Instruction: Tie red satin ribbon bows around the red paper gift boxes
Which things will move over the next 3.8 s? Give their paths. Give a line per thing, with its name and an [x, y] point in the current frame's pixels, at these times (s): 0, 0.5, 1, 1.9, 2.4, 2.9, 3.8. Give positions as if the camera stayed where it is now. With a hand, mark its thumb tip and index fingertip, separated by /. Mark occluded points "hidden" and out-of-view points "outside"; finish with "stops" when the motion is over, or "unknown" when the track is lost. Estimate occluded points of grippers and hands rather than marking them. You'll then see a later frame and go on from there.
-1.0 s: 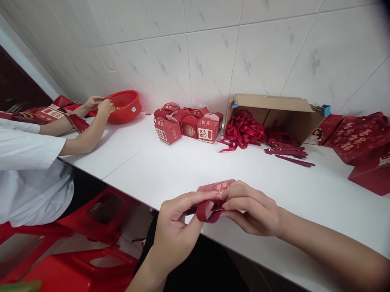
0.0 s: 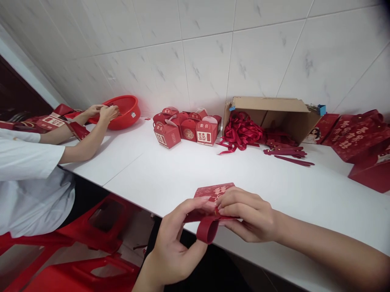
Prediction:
red floral paper gift box with strap handle: [213, 204] [216, 204] [213, 198] [254, 175] outside [373, 138] [373, 138]
left hand: [204, 233]/[210, 205] [204, 221]/[200, 203] [207, 209]/[199, 197] [203, 204]/[199, 190] unknown
right hand: [223, 224]/[219, 219] [221, 226]/[217, 215] [227, 209]/[220, 209] [271, 167]/[276, 163] outside [266, 143]/[263, 135] [244, 161]/[238, 157]

